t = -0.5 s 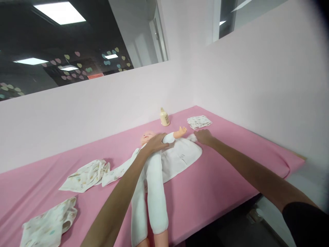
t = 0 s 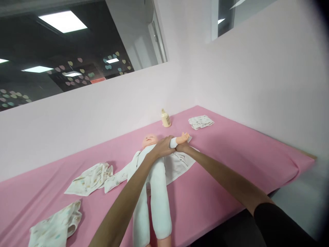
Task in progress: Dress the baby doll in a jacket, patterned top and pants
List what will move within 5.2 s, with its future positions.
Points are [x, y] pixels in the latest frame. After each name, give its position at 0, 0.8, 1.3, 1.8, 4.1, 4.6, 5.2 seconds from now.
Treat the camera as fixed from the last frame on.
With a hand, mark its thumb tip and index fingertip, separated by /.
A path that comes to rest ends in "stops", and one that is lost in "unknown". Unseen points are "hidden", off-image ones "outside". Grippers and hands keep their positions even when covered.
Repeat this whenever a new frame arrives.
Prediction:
white patterned baby jacket: [176, 159] [176, 159] [174, 159] [163, 162] [156, 161] stops
left hand: [174, 149]/[175, 143] [182, 146]/[178, 149] [178, 150]/[178, 146] [162, 153]/[164, 150] [144, 146]/[144, 147] stops

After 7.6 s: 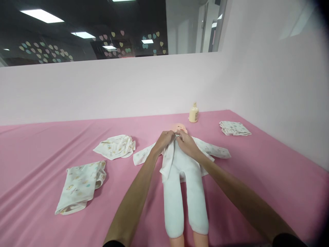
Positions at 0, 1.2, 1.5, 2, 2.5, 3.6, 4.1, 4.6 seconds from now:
left hand: [174, 133]/[173, 139] [174, 143]/[170, 143] [170, 143]/[168, 142] [180, 138]/[178, 145] [178, 138]/[179, 143] [179, 137]/[177, 142] [178, 137]/[176, 141] [180, 136]/[177, 142]
right hand: [179, 138]/[174, 136] [185, 142]/[183, 142] [191, 145]/[188, 145] [188, 140]/[193, 140] [185, 140]/[189, 143] [183, 142]/[183, 147] [184, 140]/[181, 143] [184, 140]/[181, 137]

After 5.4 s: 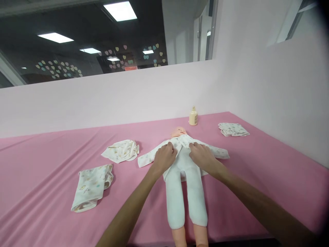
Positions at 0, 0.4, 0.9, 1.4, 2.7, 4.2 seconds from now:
left hand: [174, 150]/[173, 154] [172, 151]/[172, 153] [167, 154]/[172, 148] [169, 150]/[174, 148] [167, 152]/[169, 152] [179, 155]/[181, 156]
right hand: [196, 152]/[192, 153] [198, 152]/[190, 150] [200, 149]/[193, 142] [199, 151]/[195, 149] [200, 153]/[195, 153] [192, 154]/[191, 160]

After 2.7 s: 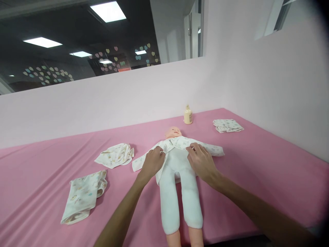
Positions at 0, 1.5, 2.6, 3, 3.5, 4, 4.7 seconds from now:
left hand: [161, 154]/[163, 154] [172, 157]/[175, 157] [171, 163]/[175, 164] [173, 159]/[175, 165] [174, 155]/[176, 164] [172, 154]/[172, 163] [173, 154]/[174, 162]
right hand: [194, 152]/[188, 153] [185, 154]/[184, 161] [179, 163]/[174, 154] [178, 164]/[174, 153] [182, 166]/[172, 155] [182, 167]/[174, 153] [183, 163]/[176, 153]

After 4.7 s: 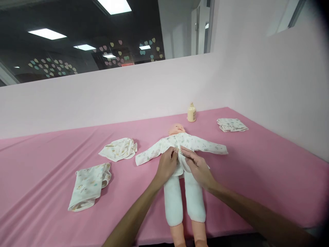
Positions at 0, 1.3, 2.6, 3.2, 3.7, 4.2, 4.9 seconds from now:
white patterned baby jacket: [179, 149] [179, 152] [180, 157] stops
white patterned baby pants: [232, 125] [232, 125] [232, 125] [232, 125] [223, 113] [186, 134] [187, 147]
left hand: [177, 149]/[178, 157] [170, 172]/[179, 174] [164, 175]/[165, 164] [161, 174]/[162, 164] [158, 171]/[157, 165] [180, 130]/[181, 127] [173, 136]/[172, 130]
right hand: [187, 159]/[180, 149] [193, 175]/[189, 180] [203, 171]/[197, 166] [223, 133]/[220, 133] [224, 117]/[224, 118] [187, 135]/[183, 131] [206, 152]/[203, 126]

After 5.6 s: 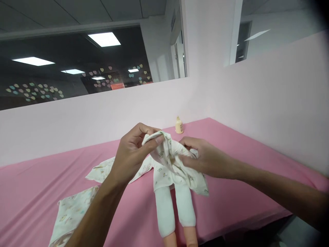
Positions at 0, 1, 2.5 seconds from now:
white patterned baby pants: [177, 161] [176, 185] [185, 203]
left hand: [161, 139]/[154, 140] [143, 153]/[141, 158] [146, 192]/[138, 200]
right hand: [183, 158]/[178, 154] [213, 138]/[216, 141] [210, 146]/[214, 155]

